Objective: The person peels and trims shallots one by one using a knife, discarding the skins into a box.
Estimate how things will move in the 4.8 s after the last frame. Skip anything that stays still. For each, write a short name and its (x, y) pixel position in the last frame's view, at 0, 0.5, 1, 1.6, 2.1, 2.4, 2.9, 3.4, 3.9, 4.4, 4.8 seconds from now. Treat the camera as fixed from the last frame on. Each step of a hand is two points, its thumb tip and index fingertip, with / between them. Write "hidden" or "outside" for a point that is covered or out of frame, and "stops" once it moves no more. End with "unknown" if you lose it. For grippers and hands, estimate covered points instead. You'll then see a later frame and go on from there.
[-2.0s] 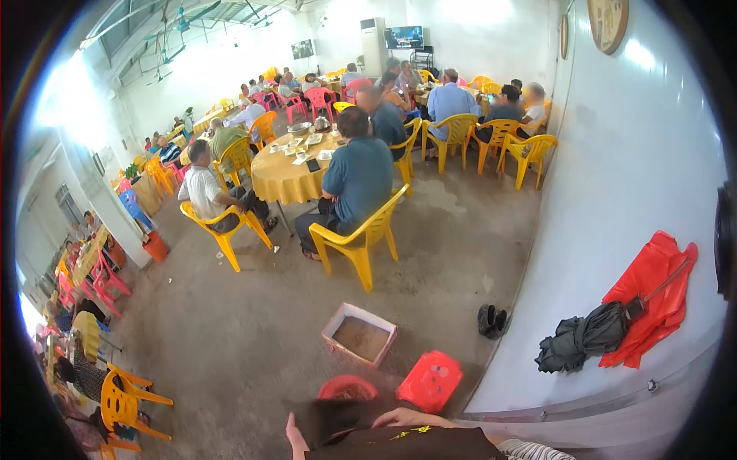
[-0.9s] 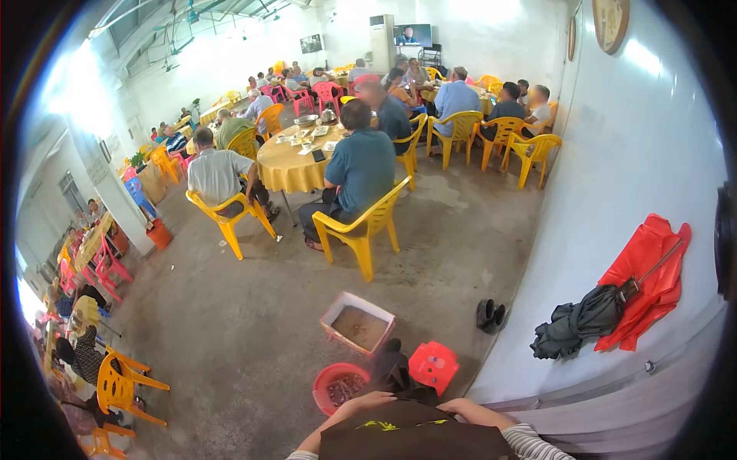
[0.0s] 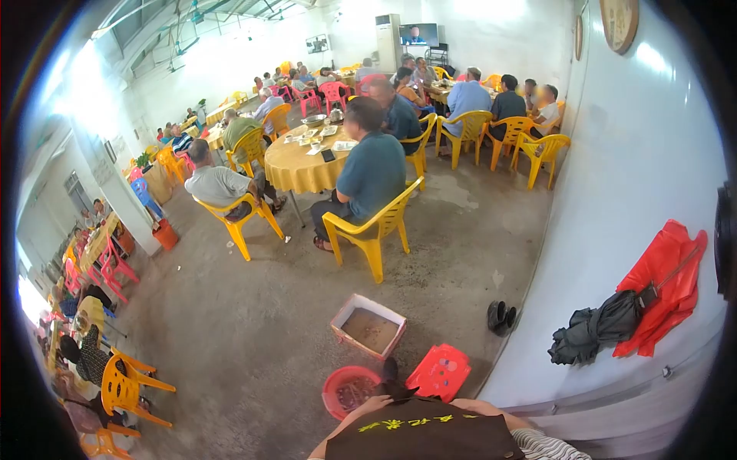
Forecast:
left hand: (394, 401)/(390, 399) (391, 400)/(389, 395) (379, 399)/(376, 396) (350, 380)/(349, 381) (303, 372)/(303, 374) (297, 376)/(308, 373) (338, 337)/(345, 346) (317, 329)/(323, 339) (303, 330)/(309, 341) (334, 320)/(340, 331) (357, 297)/(354, 308)
right hand: (459, 402)/(448, 405) (448, 407)/(440, 407) (445, 405)/(443, 401) (424, 383)/(428, 375) (434, 352)/(432, 342) (445, 375)/(448, 364) (414, 348)/(408, 343) (385, 313)/(396, 305) (375, 314)/(388, 303) (416, 278)/(414, 269) (438, 265)/(436, 264)

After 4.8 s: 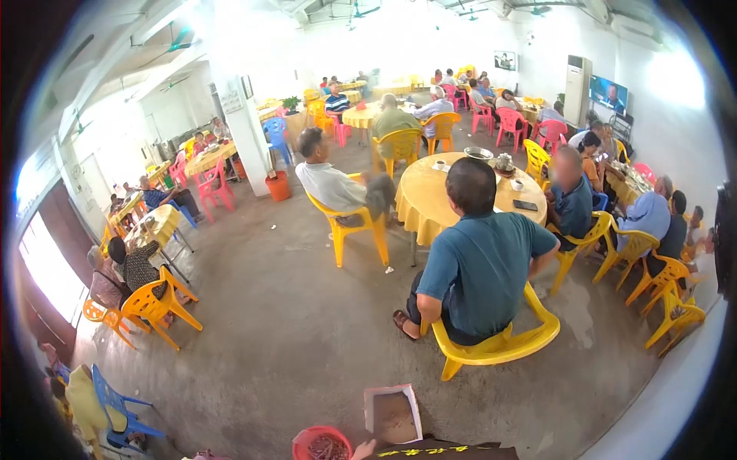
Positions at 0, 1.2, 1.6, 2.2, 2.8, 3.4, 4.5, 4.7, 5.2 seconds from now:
wooden-handled knife: hidden hidden hidden (330, 451) (330, 451) (330, 451) (330, 451) (330, 451) (346, 450)

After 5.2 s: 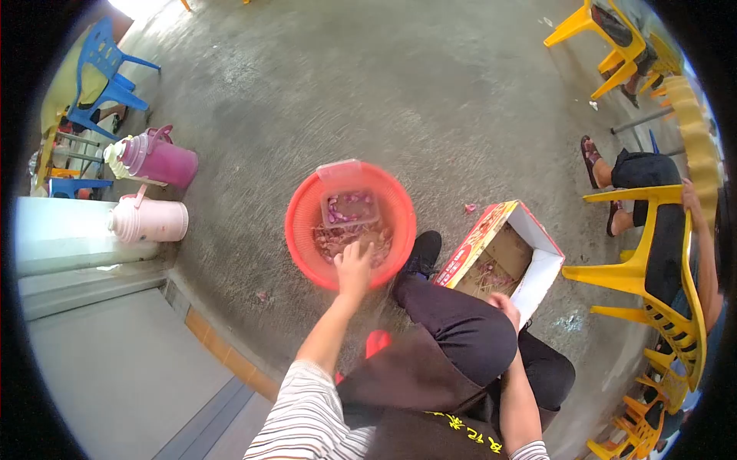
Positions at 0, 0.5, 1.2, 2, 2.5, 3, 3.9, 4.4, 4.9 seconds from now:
wooden-handled knife: (405, 272) (509, 345) (547, 323) (546, 323) (549, 331) (548, 346) (587, 298) (609, 312) (597, 308)
red plastic basket: (350, 225) (350, 225) (349, 226) (353, 245) stops
clear plastic container: (349, 207) (349, 207) (349, 207) (345, 228) stops
left hand: (369, 262)/(372, 250) (493, 361)/(507, 356) (321, 243)/(317, 221) (360, 283)/(362, 273) (366, 282)/(367, 278) (364, 275)/(371, 275) (633, 304)/(635, 300) (618, 298)/(619, 284) (614, 295)/(613, 297)
right hand: (492, 304)/(492, 298) (535, 295)/(495, 283) (560, 304)/(555, 297) (560, 304)/(554, 295) (563, 307)/(557, 297) (568, 326)/(562, 314) (635, 318)/(627, 310) (630, 319)/(627, 320) (618, 320)/(621, 321)

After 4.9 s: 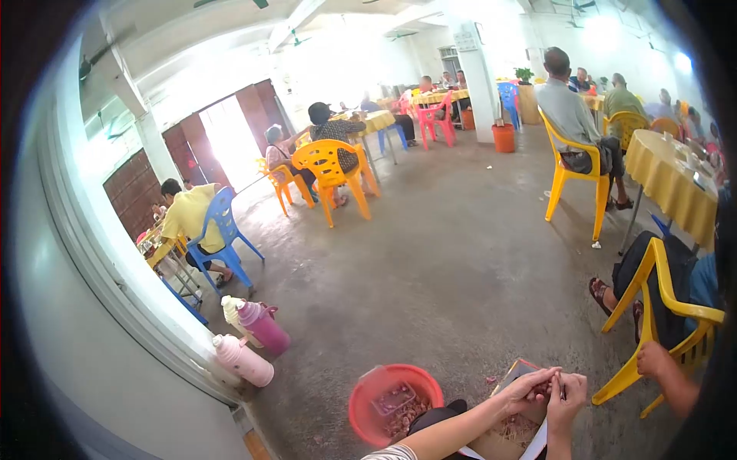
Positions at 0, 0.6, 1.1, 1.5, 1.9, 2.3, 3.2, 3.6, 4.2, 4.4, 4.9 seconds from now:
wooden-handled knife: (562, 389) (442, 396) (501, 396) (545, 392) (552, 391) (548, 388) (547, 387) (547, 392) (550, 397) (549, 397) (561, 390)
left hand: (549, 367)/(558, 371) (543, 389)/(545, 387) (524, 378)/(529, 372) (540, 384)/(543, 379) (545, 390)/(547, 387) (542, 389)/(542, 386) (541, 391)/(542, 388) (538, 386)/(543, 390) (545, 386)/(547, 392) (542, 387)/(546, 391) (542, 385)/(548, 381)
right hand: (556, 379)/(560, 378) (459, 407)/(455, 391) (539, 389)/(542, 372) (543, 401)/(552, 380) (551, 402)/(555, 384) (548, 398)/(549, 383) (550, 398)/(547, 387) (547, 407)/(553, 386) (554, 405)/(550, 391) (557, 403)/(550, 392) (563, 400)/(563, 388)

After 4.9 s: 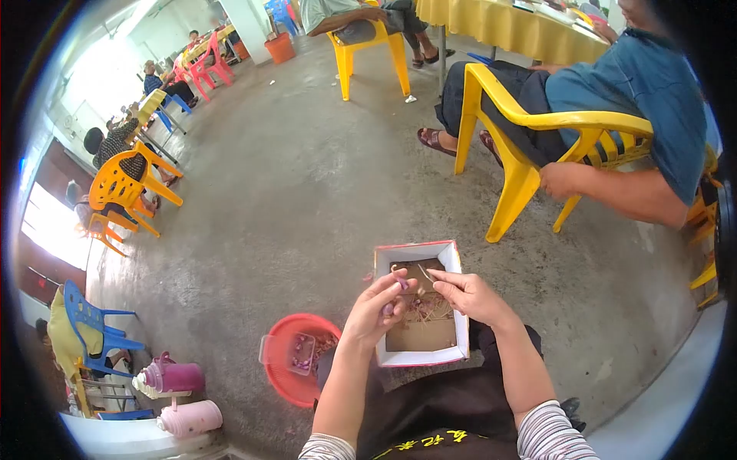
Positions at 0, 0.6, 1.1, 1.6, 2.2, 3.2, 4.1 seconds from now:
wooden-handled knife: (427, 275) (408, 292) (404, 292) (405, 289) (403, 288) (410, 289) (431, 317)
right hand: (437, 287)/(431, 270) (415, 309)/(410, 281) (412, 309)/(407, 283) (412, 308)/(408, 281) (408, 304)/(404, 283) (413, 300)/(405, 278) (418, 289)/(403, 277)

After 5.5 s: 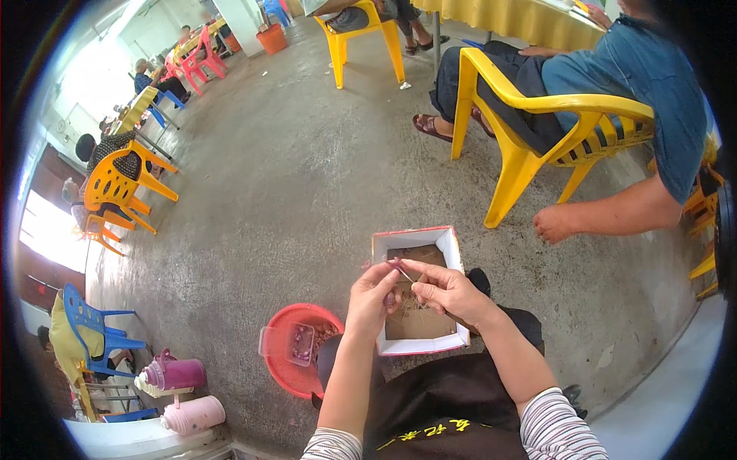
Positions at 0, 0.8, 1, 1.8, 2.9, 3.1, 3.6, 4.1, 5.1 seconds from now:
wooden-handled knife: (415, 284) (408, 284) (405, 283) (434, 305) (430, 309) (433, 305) stops

